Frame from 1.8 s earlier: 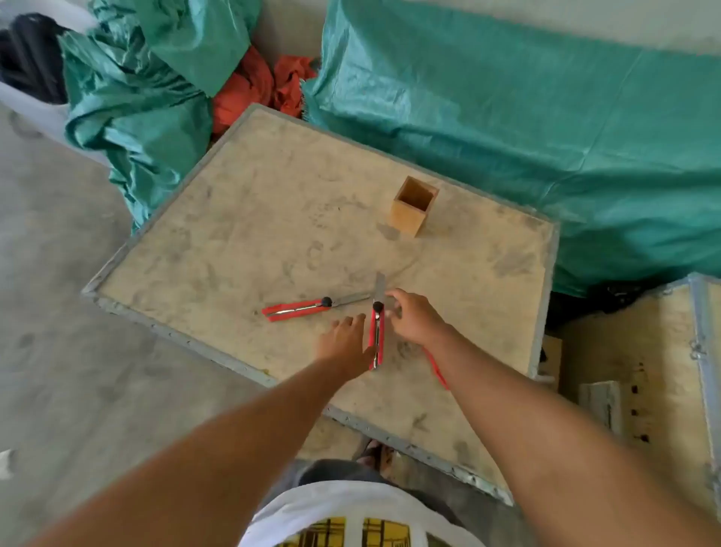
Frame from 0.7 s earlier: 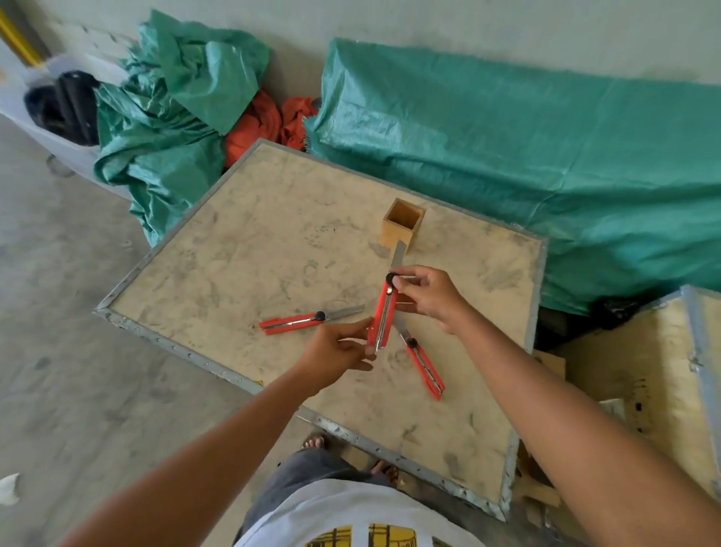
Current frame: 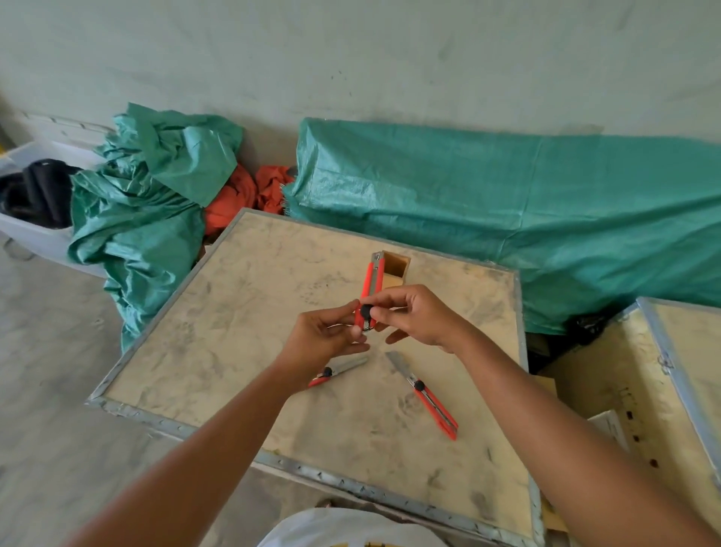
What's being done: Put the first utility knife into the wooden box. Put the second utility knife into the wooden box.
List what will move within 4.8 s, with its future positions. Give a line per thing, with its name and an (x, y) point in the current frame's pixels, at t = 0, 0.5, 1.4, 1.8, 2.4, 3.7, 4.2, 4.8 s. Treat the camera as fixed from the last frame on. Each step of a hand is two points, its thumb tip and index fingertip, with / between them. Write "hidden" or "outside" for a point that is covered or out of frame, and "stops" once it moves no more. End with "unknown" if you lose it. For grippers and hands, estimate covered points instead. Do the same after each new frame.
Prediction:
red utility knife: (371, 291) (360, 283) (416, 238) (415, 246) (397, 262) stops
red utility knife: (319, 378) (319, 378) (319, 378) (319, 378) (319, 378) (309, 385) (351, 331) (399, 292)
left hand: (361, 333)/(362, 308) (347, 325)/(351, 299) (394, 265)/(390, 247) (386, 270)/(378, 257) (379, 271)/(372, 260) (289, 397)/(294, 384) (328, 360)/(335, 338) (390, 330)/(386, 306)
right hand: (372, 313)/(363, 302) (354, 304)/(359, 297) (423, 243)/(419, 229) (419, 251)/(415, 239) (410, 262)/(406, 250) (329, 377)/(329, 371) (367, 310)/(365, 303) (406, 295)/(397, 286)

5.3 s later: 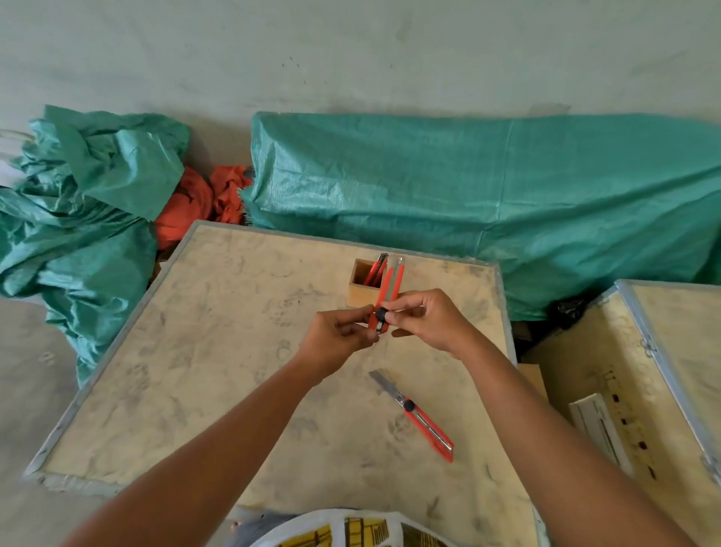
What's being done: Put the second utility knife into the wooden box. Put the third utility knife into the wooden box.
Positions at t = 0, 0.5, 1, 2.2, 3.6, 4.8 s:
red utility knife: (388, 294) (389, 295) (391, 291) (372, 263) (363, 262) (363, 262)
red utility knife: (428, 430) (428, 430) (428, 430) (428, 430) (426, 428) (400, 376)
left hand: (374, 338)/(374, 310) (381, 338)/(378, 309) (385, 334)/(382, 304) (362, 287)/(353, 270) (389, 389)/(390, 374) (391, 396)/(390, 376)
right hand: (389, 318)/(381, 305) (387, 316)/(382, 301) (387, 312)/(386, 305) (375, 272)/(367, 263) (416, 405)/(407, 396) (404, 354)/(403, 338)

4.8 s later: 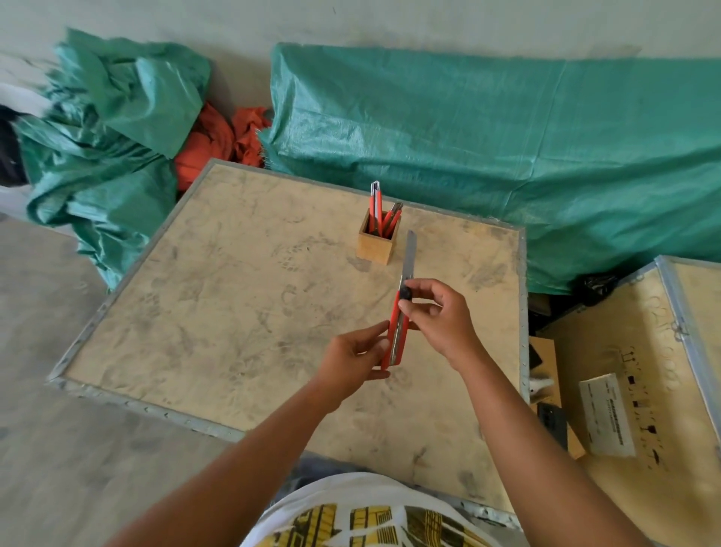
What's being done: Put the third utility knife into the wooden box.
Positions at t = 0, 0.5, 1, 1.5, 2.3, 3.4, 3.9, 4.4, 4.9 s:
red utility knife: (398, 326) (388, 320) (392, 310) (390, 310) (392, 299) (405, 233) (395, 195) (393, 198) (392, 209)
left hand: (386, 344)/(387, 325) (376, 344)/(384, 323) (378, 341)/(384, 322) (377, 338)/(385, 314) (381, 331)/(389, 305) (380, 258)/(390, 241) (379, 226)/(363, 201) (380, 232)/(367, 210) (380, 230)/(373, 210)
right hand: (404, 304)/(405, 288) (396, 306)/(391, 293) (393, 332)/(387, 320) (389, 333)/(383, 318) (388, 326)/(397, 314) (415, 237)/(411, 220) (402, 204)/(396, 193) (400, 207)/(392, 201) (395, 222)/(389, 210)

